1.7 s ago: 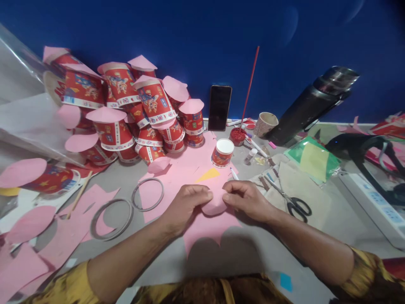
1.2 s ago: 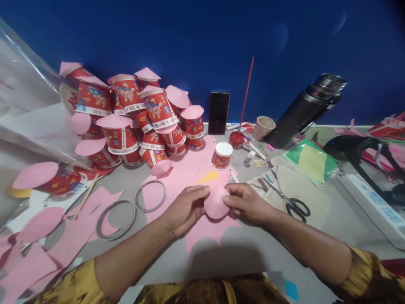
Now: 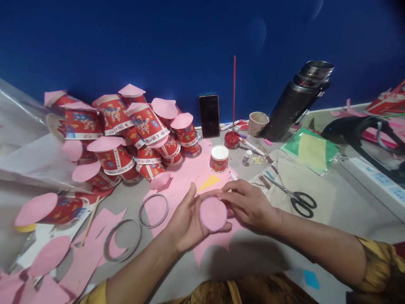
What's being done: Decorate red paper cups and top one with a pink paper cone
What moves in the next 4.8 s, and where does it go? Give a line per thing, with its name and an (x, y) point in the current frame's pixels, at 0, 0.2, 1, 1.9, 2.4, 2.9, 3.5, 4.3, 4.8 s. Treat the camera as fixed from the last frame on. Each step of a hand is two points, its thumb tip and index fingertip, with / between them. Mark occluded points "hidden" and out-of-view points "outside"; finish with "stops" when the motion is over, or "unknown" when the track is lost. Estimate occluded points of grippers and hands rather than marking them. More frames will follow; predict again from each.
pink paper cone: (213, 214) (213, 206) (207, 198) (215, 203) (208, 198) (200, 185) (202, 184) (213, 192) (214, 189)
white glue tube: (247, 157) (247, 157) (247, 157) (247, 157) (247, 157) (247, 157) (227, 180) (221, 187) (221, 183)
left hand: (196, 181)/(221, 192) (193, 179)/(218, 188) (187, 175)/(209, 182) (221, 200)/(224, 191) (217, 201)/(217, 191) (200, 177)/(207, 178) (206, 195)/(208, 172) (224, 204)/(214, 174) (219, 195)/(211, 174)
right hand: (230, 198)/(219, 197) (232, 192)/(223, 187) (231, 192)/(226, 192) (225, 200)/(229, 208) (230, 192)/(232, 199) (252, 162)/(252, 152) (227, 182)/(224, 184) (215, 188)/(215, 182) (219, 184)/(217, 181)

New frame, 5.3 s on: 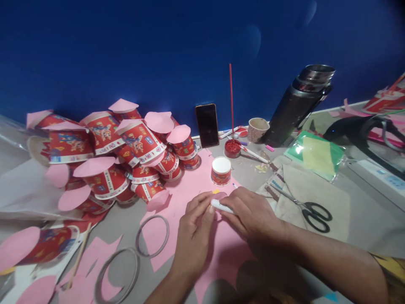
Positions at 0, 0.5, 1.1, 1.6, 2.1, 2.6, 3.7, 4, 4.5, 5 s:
pink paper cone: (217, 201) (219, 204) (221, 204) (220, 205) (221, 214) (221, 220) (220, 214) (218, 212) (219, 205) (219, 208)
white glue tube: (221, 206) (225, 200) (227, 199) (226, 199) (224, 202) (223, 207) stops
left hand: (214, 204)/(219, 196) (216, 207)/(214, 193) (222, 219)/(212, 193) (222, 221)/(211, 193) (203, 203)/(210, 193) (212, 209)/(211, 220) (213, 208)/(204, 193) (208, 205)/(199, 189) (212, 204)/(202, 187) (217, 211)/(210, 194)
right hand: (221, 211)/(219, 204) (224, 203)/(222, 200) (227, 201)/(224, 198) (227, 201)/(223, 197) (223, 207)/(219, 201) (220, 214)/(217, 203) (218, 211)/(218, 198) (218, 208)/(219, 201) (222, 212)/(220, 202) (219, 209)/(221, 201)

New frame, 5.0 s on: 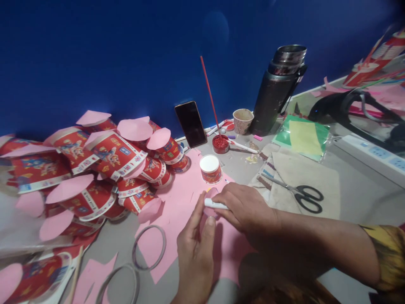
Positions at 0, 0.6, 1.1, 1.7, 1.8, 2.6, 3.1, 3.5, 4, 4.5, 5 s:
pink paper cone: (211, 209) (211, 205) (213, 207) (216, 216) (216, 216) (213, 217) (210, 218) (210, 225) (210, 225) (210, 225) hidden
white glue tube: (216, 204) (214, 204) (216, 201) (217, 203) (218, 204) (221, 201) (235, 161) (236, 161) (236, 159) (239, 202) (241, 191)
red paper cup with white base: (210, 169) (210, 169) (210, 169) (210, 169) (210, 169) (210, 169) (210, 169) (210, 169) (208, 168) (201, 210) (217, 220)
left hand: (209, 213)/(202, 195) (206, 209)/(204, 193) (209, 210)/(203, 196) (215, 211)/(211, 198) (215, 212)/(212, 198) (208, 212)/(215, 204) (207, 211)/(209, 206) (199, 203)/(195, 190) (218, 171)/(210, 161) (206, 217)/(205, 191) (207, 226)/(220, 198)
right hand: (211, 210)/(213, 201) (211, 208)/(211, 201) (213, 205)/(211, 197) (213, 210)/(210, 200) (213, 210)/(211, 200) (216, 203)/(218, 206) (233, 167)/(228, 160) (236, 163)/(231, 161) (236, 156)/(235, 159) (234, 210)/(232, 204) (236, 194)/(234, 192)

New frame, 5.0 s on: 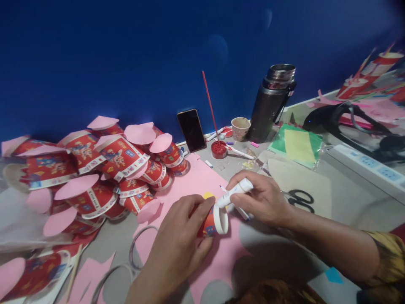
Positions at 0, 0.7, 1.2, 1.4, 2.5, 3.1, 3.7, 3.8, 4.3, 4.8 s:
white glue tube: (234, 193) (239, 198) (238, 208) (238, 202) (240, 194) (239, 204) (239, 182) (239, 182) (240, 201) (240, 202)
red paper cup with white base: (212, 220) (200, 214) (208, 220) (213, 222) (198, 219) (215, 227) (212, 216) (211, 216) (202, 220) (215, 225)
left hand: (203, 227)/(216, 199) (205, 218)/(196, 190) (207, 225)/(209, 200) (208, 225)/(215, 202) (205, 222)/(199, 198) (214, 229)/(214, 205) (204, 221)/(212, 201) (204, 219)/(207, 197) (207, 224)/(206, 197) (213, 229)/(216, 203)
right hand: (229, 195)/(228, 194) (232, 203)/(231, 198) (226, 218)/(226, 213) (226, 211)/(226, 205) (238, 199)/(233, 194) (231, 216)/(229, 206) (233, 179)/(234, 184) (232, 180)/(233, 185) (234, 211)/(232, 203) (232, 214)/(230, 205)

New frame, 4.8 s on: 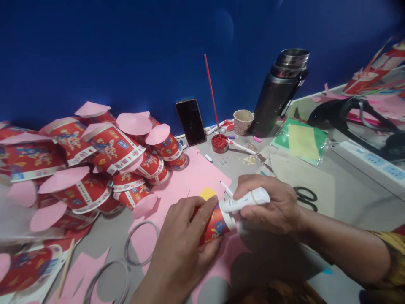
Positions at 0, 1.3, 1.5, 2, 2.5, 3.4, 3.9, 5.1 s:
pink paper cone: hidden hidden hidden (203, 220) (203, 220) (202, 222) (219, 213) (203, 203)
white glue tube: (246, 200) (246, 210) (241, 202) (236, 157) (236, 160) (237, 164) stops
red paper cup with white base: (215, 223) (209, 222) (218, 229) (176, 201) (181, 192) (188, 191) (186, 193) (207, 221)
left hand: (213, 226)/(217, 199) (219, 225)/(212, 200) (216, 234)/(221, 208) (178, 203)/(163, 187) (188, 195)/(168, 182) (196, 195)/(179, 181) (194, 195)/(174, 183) (193, 209)/(189, 228)
right hand: (236, 213)/(234, 203) (231, 224)/(228, 213) (228, 211)/(227, 205) (234, 162)/(229, 160) (234, 162)/(235, 159) (220, 220)/(218, 222) (223, 214)/(229, 214) (205, 195)/(213, 189)

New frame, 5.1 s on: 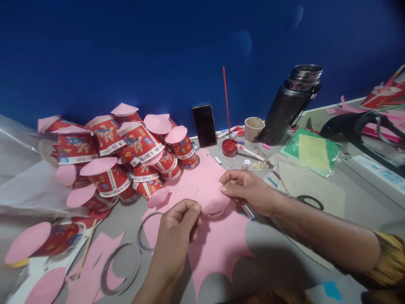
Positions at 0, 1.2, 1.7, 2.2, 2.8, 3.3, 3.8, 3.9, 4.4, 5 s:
left hand: (203, 203)/(198, 221) (202, 198)/(200, 214) (202, 198)/(202, 214) (201, 198)/(200, 216) (203, 189)/(198, 202) (204, 190)/(200, 203) (204, 190)/(200, 203) (203, 191)/(199, 204) (206, 198)/(201, 210) (205, 198)/(201, 209)
right hand: (216, 191)/(222, 188) (216, 187)/(217, 185) (215, 189)/(213, 183) stops

